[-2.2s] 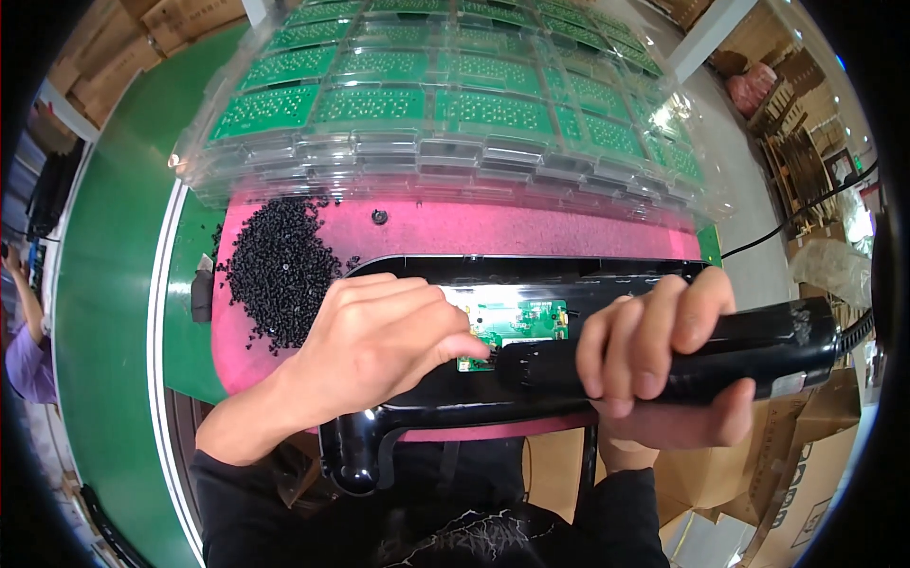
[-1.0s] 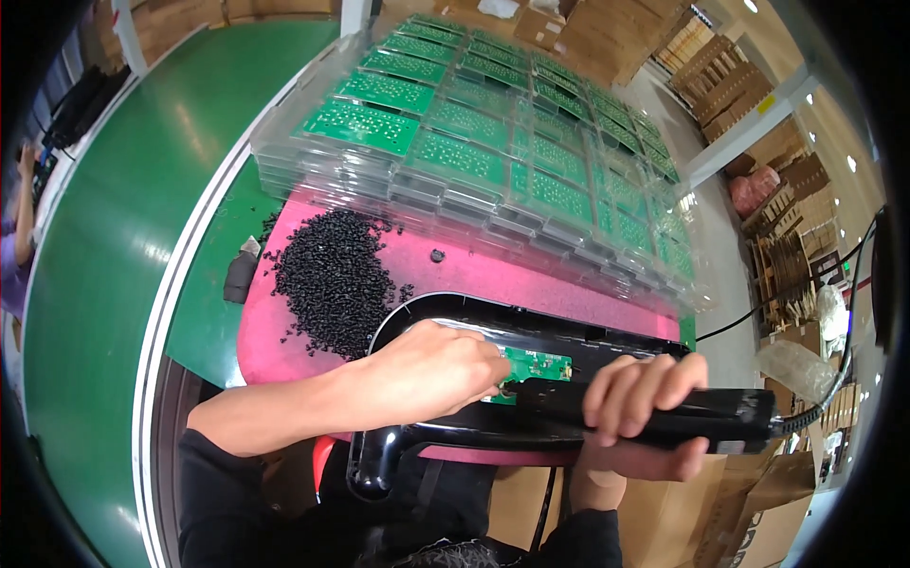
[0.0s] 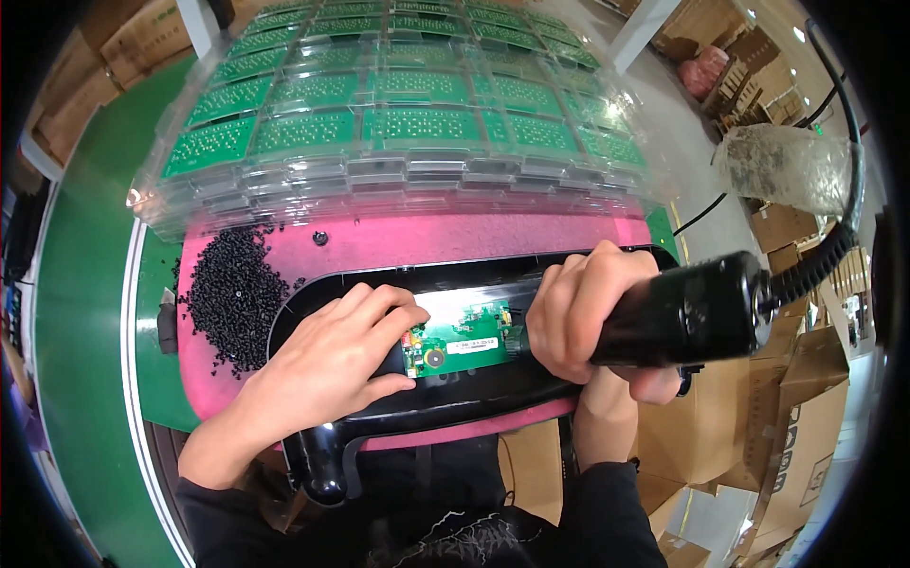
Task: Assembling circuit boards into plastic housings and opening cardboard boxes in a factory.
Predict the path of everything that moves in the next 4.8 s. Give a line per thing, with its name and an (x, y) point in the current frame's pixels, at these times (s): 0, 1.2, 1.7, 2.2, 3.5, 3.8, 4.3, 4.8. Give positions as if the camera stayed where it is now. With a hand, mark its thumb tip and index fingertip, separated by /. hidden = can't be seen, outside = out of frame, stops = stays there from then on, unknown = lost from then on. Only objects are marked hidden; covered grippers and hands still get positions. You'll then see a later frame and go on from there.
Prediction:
black electric screwdriver: (654, 318) (574, 214) stops
black plastic housing: (469, 348) (551, 350) (720, 507) (56, 340) (48, 399) stops
green circuit board: (458, 335) (453, 371) hidden hidden (97, 466) stops
black plastic housing: hidden (597, 455) (544, 443) (549, 434) (718, 405) (515, 330) (485, 314) (481, 331)
left hand: (403, 387)/(421, 320) (309, 348)/(322, 323) (784, 220)/(779, 183) (52, 363)/(51, 347) (371, 315)/(385, 299) (384, 357)/(360, 352) (374, 323)/(335, 341) (381, 346)/(338, 359)
right hand: (651, 415)/(585, 344) (733, 406)/(744, 401) (524, 438)/(537, 434) (546, 423)/(546, 426) (770, 409)/(767, 404) (618, 429)/(611, 416) (312, 164)/(288, 99) (226, 116)/(221, 102)

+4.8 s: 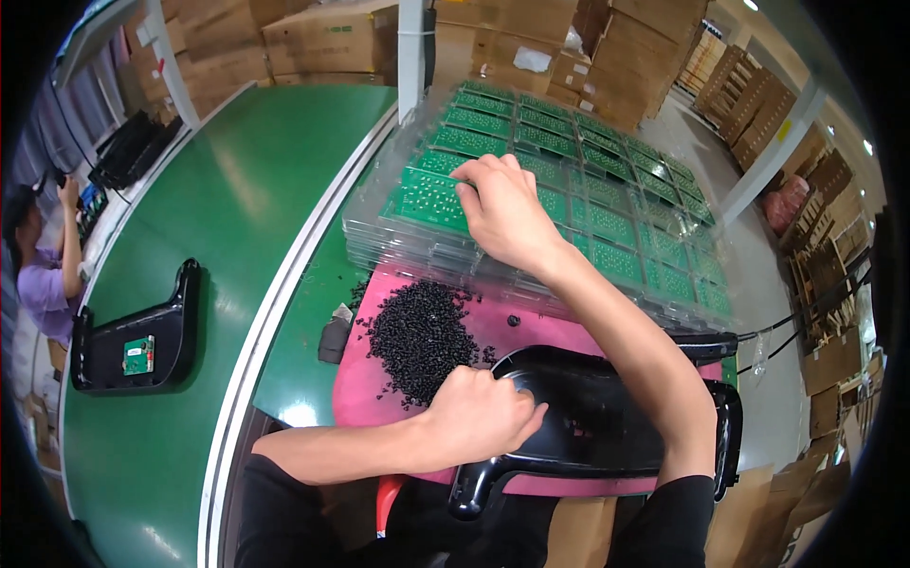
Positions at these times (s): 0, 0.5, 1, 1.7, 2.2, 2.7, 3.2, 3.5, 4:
green circuit board: (434, 199) (612, 355) (632, 400) (595, 450) (591, 414) (583, 416) (588, 416) stops
left hand: (540, 411)/(497, 413) (550, 416)/(542, 330) (590, 437)/(628, 361) (556, 455)/(597, 406) (553, 435)/(582, 386) unknown
right hand: (467, 189)/(460, 172) (640, 390)/(644, 360) (653, 436)/(668, 404) (626, 481)/(643, 436) (619, 447)/(637, 406) (619, 444)/(635, 405) (619, 443)/(635, 404) (623, 443)/(645, 392) (729, 332)/(755, 314)

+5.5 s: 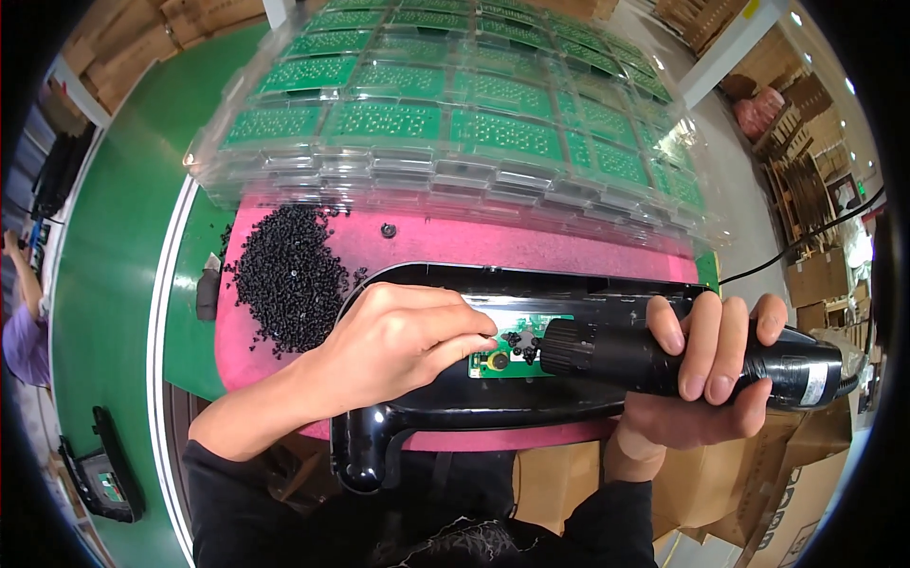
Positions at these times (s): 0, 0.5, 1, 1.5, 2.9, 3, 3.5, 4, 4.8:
black electric screwdriver: (682, 362) (674, 366) (667, 374) (712, 330) (677, 345) (669, 346) (654, 348) (661, 338) (633, 289)
left hand: (479, 346)/(483, 329) (483, 352)/(483, 336) (481, 356)/(486, 338) (484, 368)/(484, 357) (490, 365)/(488, 349) (492, 367)/(491, 352) (468, 340)/(483, 324) (471, 306)/(466, 300) (475, 330)/(478, 315)
right hand: (766, 387)/(770, 334) (749, 399)/(760, 338) (737, 418)/(749, 346) (759, 351)/(736, 289) (764, 350)/(740, 307) (756, 351)/(738, 306) (713, 373)/(719, 291) (664, 345)/(696, 283) (532, 310)/(568, 253)

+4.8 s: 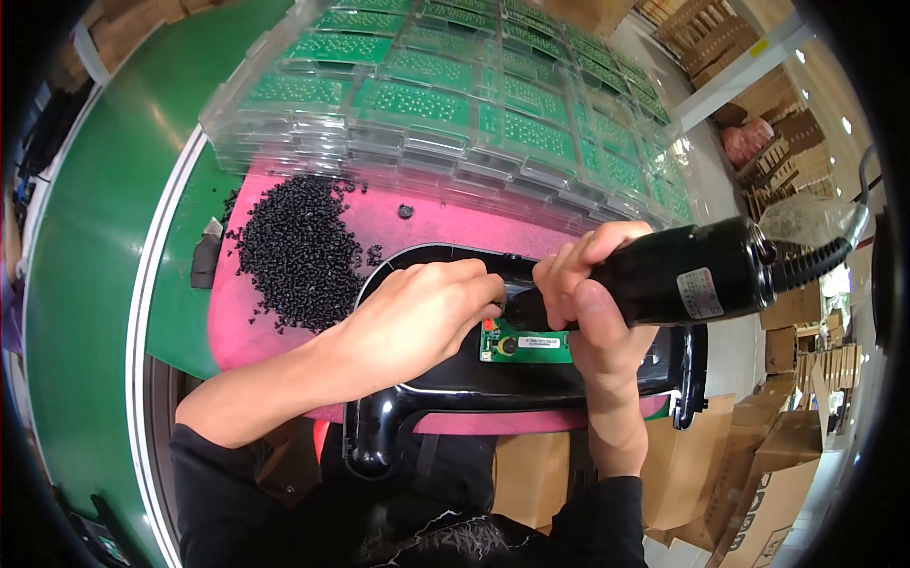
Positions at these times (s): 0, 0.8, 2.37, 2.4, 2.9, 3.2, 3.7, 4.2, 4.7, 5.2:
black electric screwdriver: (640, 281) (674, 350) (663, 362) (662, 361) (653, 370) (650, 364) (649, 362) (669, 366) (707, 341) (704, 341)
left hand: (486, 313)/(490, 299) (503, 346)/(501, 325) (483, 350)/(491, 333) (485, 347)/(492, 331) (504, 319)/(482, 309) (493, 321)/(485, 303) (486, 333)/(486, 320) (492, 343)/(501, 328) (490, 361)/(509, 338) (488, 358)/(505, 337)
right hand: (560, 290)/(592, 242) (740, 359)/(734, 321) (685, 376)/(683, 324) (684, 375)/(682, 324) (614, 402)/(646, 335) (557, 404)/(592, 337) (551, 395)/(575, 329) (723, 391)/(718, 344) (780, 366)/(756, 295) (777, 360)/(737, 307)

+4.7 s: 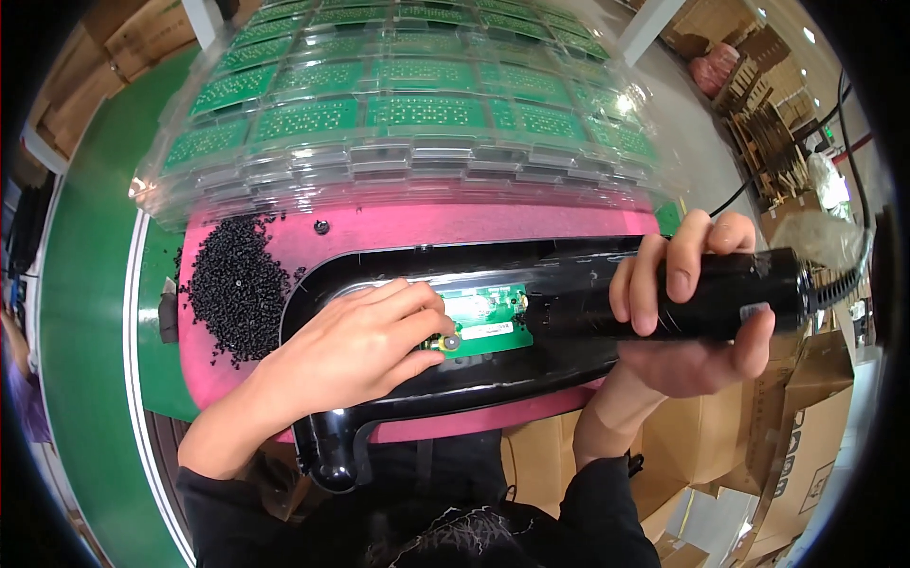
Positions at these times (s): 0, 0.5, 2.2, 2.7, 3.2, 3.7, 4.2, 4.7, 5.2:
black electric screwdriver: (675, 298) (669, 298) (596, 207) stops
black plastic housing: (481, 329) (481, 329) (84, 377) (83, 333) (74, 443) stops
green circuit board: (479, 319) (479, 319) (23, 313) (47, 394) (77, 453) stops
black plastic housing: hidden hidden (632, 426) (632, 426) (615, 410) (568, 416) (653, 444) (667, 357) (392, 360)
left hand: (432, 360)/(445, 333) (430, 358)/(442, 333) (60, 400)/(48, 382) (58, 369)/(65, 352) (63, 322)/(70, 299) (167, 326)/(143, 236) (332, 251)/(325, 239) (341, 281)/(332, 275) (391, 352)/(348, 353)
right hand: (776, 321)/(723, 229) (768, 315)/(700, 250) (547, 433)/(558, 429) (576, 429)/(601, 423) (570, 436)/(590, 421) (547, 437)/(566, 430) (656, 447)/(656, 447) (723, 415)/(721, 400) (488, 356)/(458, 287)

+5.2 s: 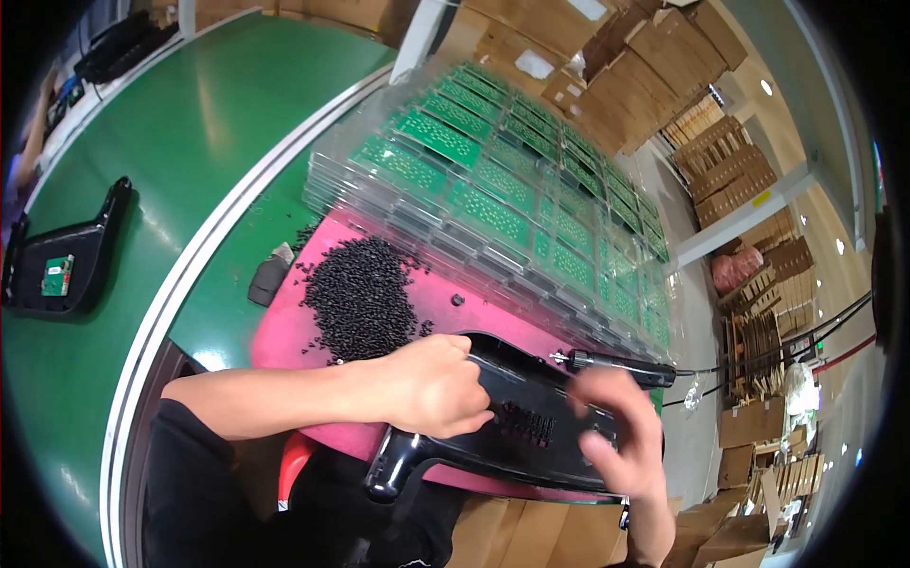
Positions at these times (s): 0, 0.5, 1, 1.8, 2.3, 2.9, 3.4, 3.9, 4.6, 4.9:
black electric screwdriver: (620, 368) (620, 368) (620, 368) (620, 368) (620, 368) (620, 368) (620, 368) (638, 349) (662, 434) (666, 440)
green circuit board: (438, 138) (443, 121) (562, 357) (532, 413) stops
left hand: (483, 413)/(442, 401) (487, 393)/(456, 383) (498, 362)/(551, 299) (490, 425)/(525, 379) (475, 427)/(516, 382) (479, 427)/(514, 379) (456, 309)/(461, 288) (409, 305)/(409, 296) (516, 398)/(524, 384) (519, 395)/(536, 386)
right hand: (573, 434)/(577, 389) (448, 186)/(468, 144) (606, 370)/(614, 340) (548, 447)/(576, 408) (539, 449)/(566, 407) (538, 449)/(563, 405) (651, 410)/(677, 383) (657, 337)/(683, 323) (732, 465)/(739, 393) (731, 475)/(742, 405)

